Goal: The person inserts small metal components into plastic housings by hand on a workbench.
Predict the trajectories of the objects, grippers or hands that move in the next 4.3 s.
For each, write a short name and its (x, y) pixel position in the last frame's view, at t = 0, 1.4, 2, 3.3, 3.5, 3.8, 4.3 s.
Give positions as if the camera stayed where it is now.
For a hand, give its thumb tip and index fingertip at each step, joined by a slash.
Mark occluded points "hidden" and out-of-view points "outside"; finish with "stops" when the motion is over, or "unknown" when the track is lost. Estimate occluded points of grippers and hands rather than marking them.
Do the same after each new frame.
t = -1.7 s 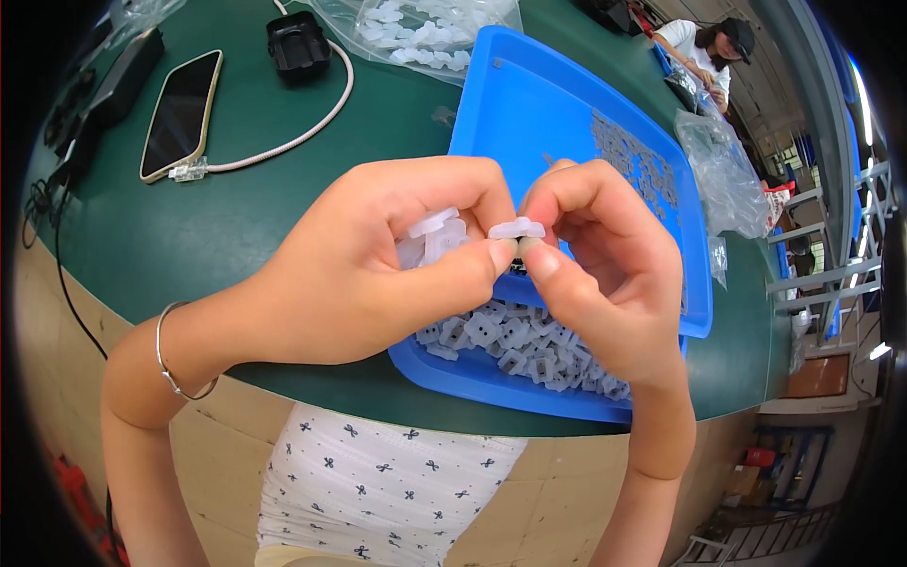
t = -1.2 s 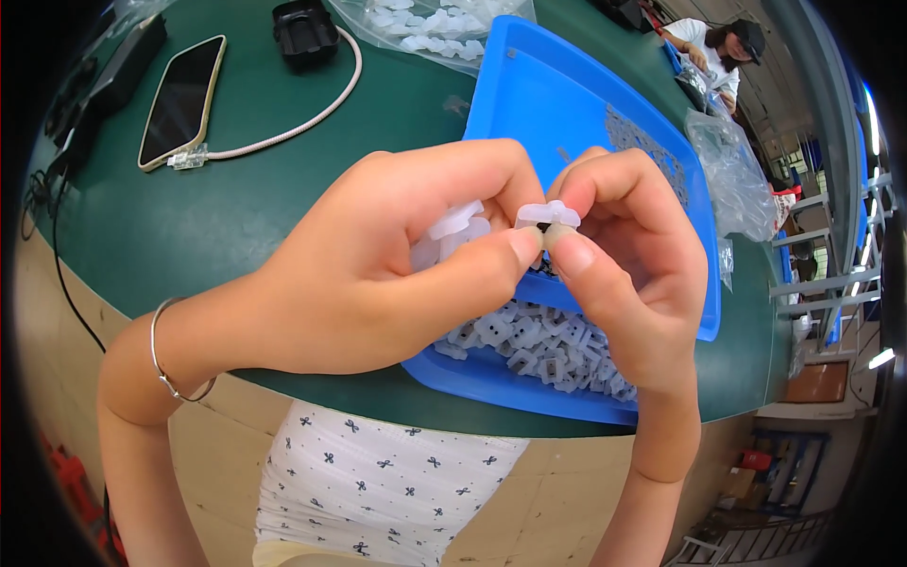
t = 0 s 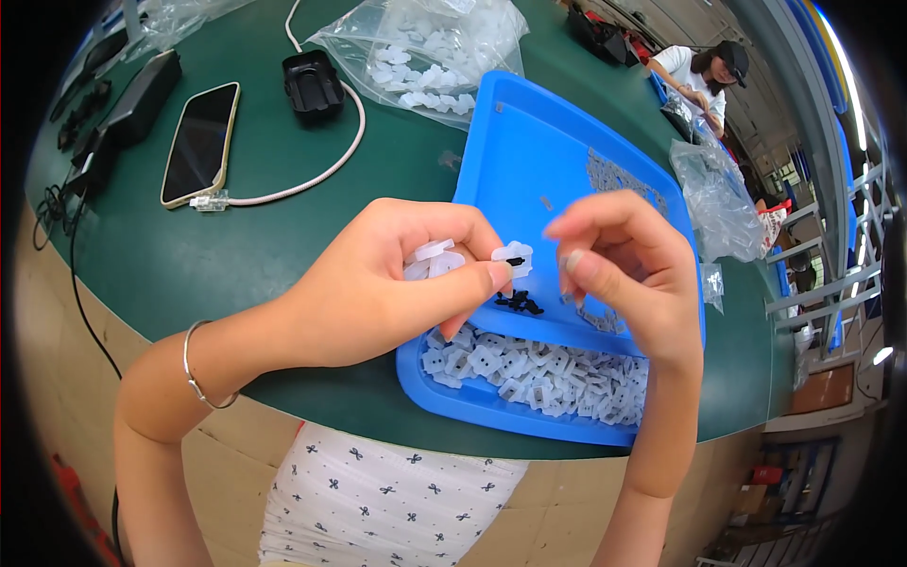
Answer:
handful of white plastic housings: (432, 261) (443, 304) (431, 247) (418, 221) (395, 233) (434, 239) (432, 249)
white plastic housing: (513, 259) (543, 319) (562, 322) hidden hidden hidden hidden
white plastic housing: hidden hidden hidden (449, 183) (441, 189) (487, 188) (500, 221)
small black insert: (514, 262) (545, 320) hidden hidden hidden hidden hidden
left hand: (507, 274)/(496, 289) (518, 340)/(517, 338) (479, 188)/(494, 247) (449, 142)/(487, 217) (446, 145)/(491, 219) (472, 162)/(496, 240) (487, 213)/(498, 253)
right hand: (567, 263)/(562, 229) (573, 319)/(561, 287) (580, 308)/(572, 285) (500, 289)/(506, 274) (502, 271)/(505, 258) (491, 290)/(491, 267) (494, 277)/(498, 266)

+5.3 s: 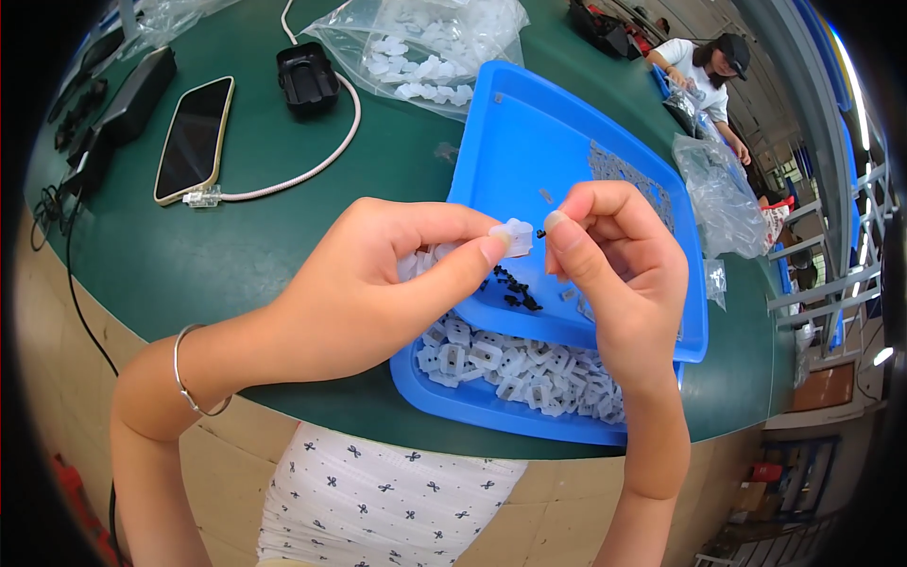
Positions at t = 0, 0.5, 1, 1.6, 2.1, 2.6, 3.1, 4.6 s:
handful of white plastic housings: (421, 262) (418, 276) (419, 303) (423, 288) (426, 276) (430, 286) (433, 291) (415, 268)
white plastic housing: (513, 238) (524, 230) (533, 240) (524, 273) (520, 242) (519, 246) stops
small black insert: (541, 232) (529, 237) hidden hidden (524, 247) (519, 255) (523, 255) (519, 247)
left hand: (495, 255)/(499, 266) (493, 268)/(519, 228) (489, 290)/(536, 235) (480, 295)/(511, 275) (490, 279)/(500, 261) (489, 284)/(509, 263) (491, 283)/(508, 264) (495, 258)/(499, 279)
right hand: (563, 226)/(562, 209) (537, 241)/(550, 225) (536, 242)/(558, 215) (517, 254)/(526, 252) (558, 239)/(556, 211) (534, 265)/(516, 241) (535, 270)/(522, 242) (564, 232)/(564, 215)

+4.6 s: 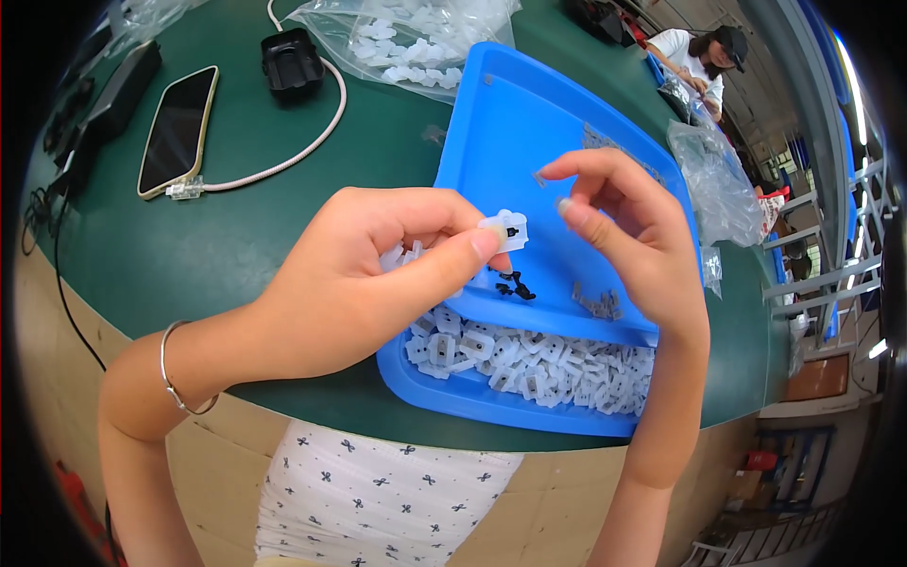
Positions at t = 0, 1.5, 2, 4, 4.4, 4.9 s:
handful of white plastic housings: (401, 255) hidden hidden (410, 236) stops
white plastic housing: (506, 231) (530, 271) (543, 252) hidden hidden hidden
small black insert: (512, 231) (535, 272) (539, 252) hidden hidden hidden
small black insert: hidden hidden hidden (558, 177) (534, 214) (508, 199)
left hand: (486, 243)/(491, 265) (514, 281)/(517, 302) (502, 221)/(498, 287) (481, 236)/(500, 186) (480, 240)/(501, 192) (470, 235)/(496, 192)
right hand: (559, 215)/(559, 198) (549, 290)/(528, 245) (573, 254)/(551, 227) (567, 197)/(546, 168) (552, 216)/(557, 131) (519, 216)/(525, 180)

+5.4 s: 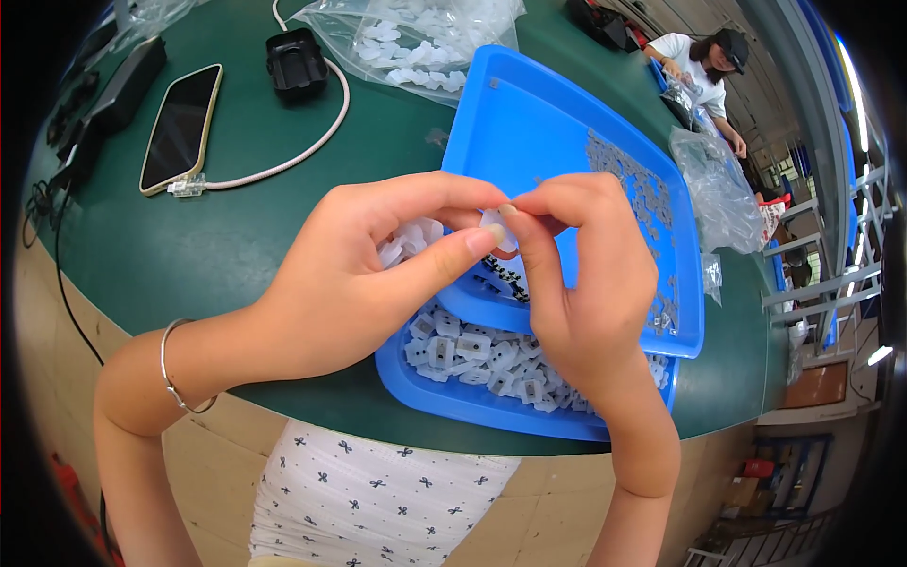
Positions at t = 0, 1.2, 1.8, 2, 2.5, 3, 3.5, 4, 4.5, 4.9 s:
handful of white plastic housings: (410, 242) (397, 247) (402, 241) (405, 246) (399, 251) (385, 243) (395, 222) (397, 217) (406, 230) (408, 235)
white plastic housing: (497, 230) (483, 212) (512, 224) (507, 224) (499, 226) (493, 229) (489, 202) (488, 202) (493, 220) (495, 226)
small black insert: hidden (519, 223) (523, 227) (506, 232) (503, 233) (500, 234) (493, 203) (492, 203) (498, 220) (499, 226)
small grey metal plate: hidden hidden hidden hidden hidden hidden hidden hidden (566, 275) (562, 245)
left hand: (481, 244)/(498, 208) (466, 227)/(512, 183) (484, 246)/(509, 204) (476, 251)/(508, 205) (468, 256)/(484, 226) (476, 253)/(478, 234) (481, 221)/(471, 196) (486, 218)/(488, 199) (487, 235)/(493, 215) (489, 243)/(498, 225)
right hand: (514, 212)/(535, 206) (520, 218)/(556, 218) (526, 222)/(557, 219) (512, 227)/(544, 227) (493, 228)/(526, 226) (514, 244)/(520, 239) (551, 214)/(542, 213) (561, 234)/(564, 223) (564, 272)/(571, 258) (574, 243)/(576, 214)

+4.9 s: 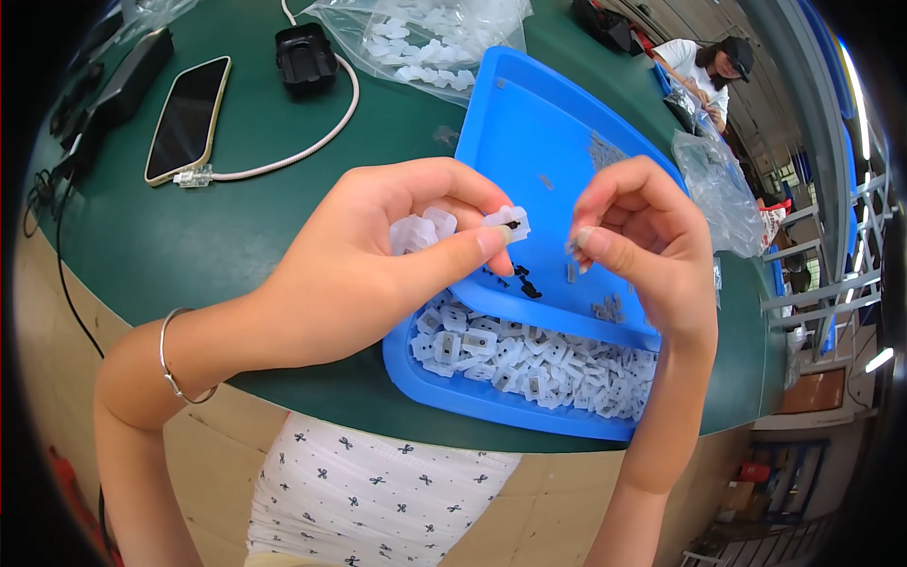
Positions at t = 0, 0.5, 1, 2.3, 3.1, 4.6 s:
handful of white plastic housings: (421, 231) (432, 254) (438, 264) (415, 213) (392, 217) (392, 181)
white plastic housing: (507, 224) (523, 256) (523, 278) (553, 282) hidden hidden
white plastic housing: hidden hidden hidden hidden (409, 203) (461, 143)
small black insert: (512, 224) (529, 257) (525, 279) (554, 282) hidden hidden
small grey metal plate: (572, 245) (574, 258) (544, 266) (557, 282) hidden hidden
left hand: (502, 241)/(510, 223) (506, 275)/(518, 258) (511, 299)/(516, 280) (460, 139)/(482, 178) (417, 125)/(446, 188) (467, 136)/(497, 137)
right hand: (584, 243)/(587, 215) (581, 266)/(584, 225) (553, 269)/(565, 241) (576, 277)/(563, 252) (497, 278)/(503, 263) (501, 257)/(502, 232)

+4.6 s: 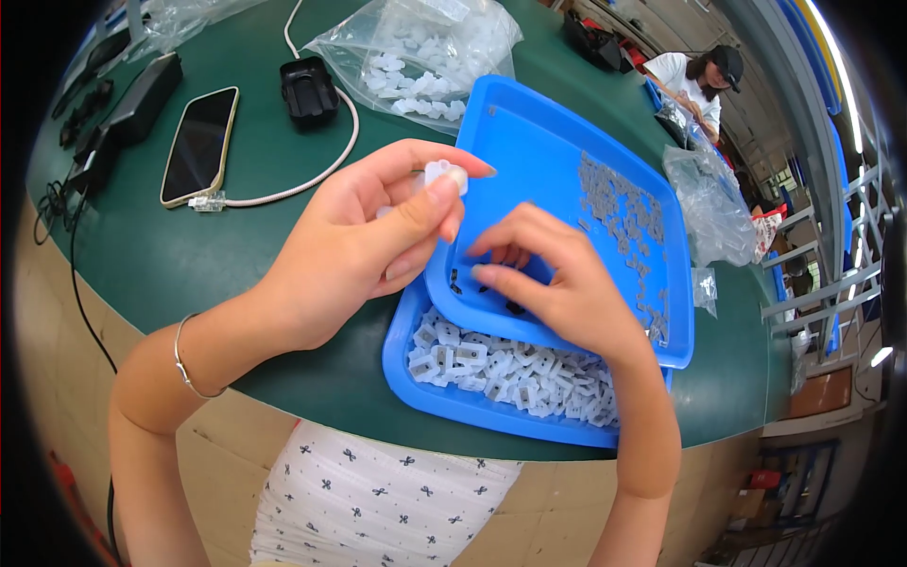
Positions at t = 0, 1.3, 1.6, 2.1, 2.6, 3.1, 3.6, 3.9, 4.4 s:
handful of white plastic housings: (385, 213) hidden hidden (406, 259) (416, 270) (427, 286) (438, 302) (444, 311) (420, 293)
white plastic housing: (445, 177) (457, 213) (461, 219) (479, 239) (498, 247) (499, 262) (497, 272) (505, 281) (492, 272)
small black insert: hidden hidden hidden hidden (526, 258) (513, 269) (500, 279) hidden hidden
left hand: (448, 172)/(478, 169) (452, 210)/(489, 209) (460, 226)/(488, 215) (486, 247)/(500, 236) (481, 262)/(481, 263) (476, 278)/(464, 277) (478, 282)/(469, 283) (484, 305)/(485, 285) (475, 293)/(458, 295)
right hand: (487, 277)/(487, 254) (494, 322)/(499, 310) (493, 303)/(499, 294) (533, 243)/(525, 220) (541, 245)/(528, 218) (522, 265)/(511, 232) (503, 274)/(508, 265) (503, 281)/(516, 279) (504, 285)/(504, 265)

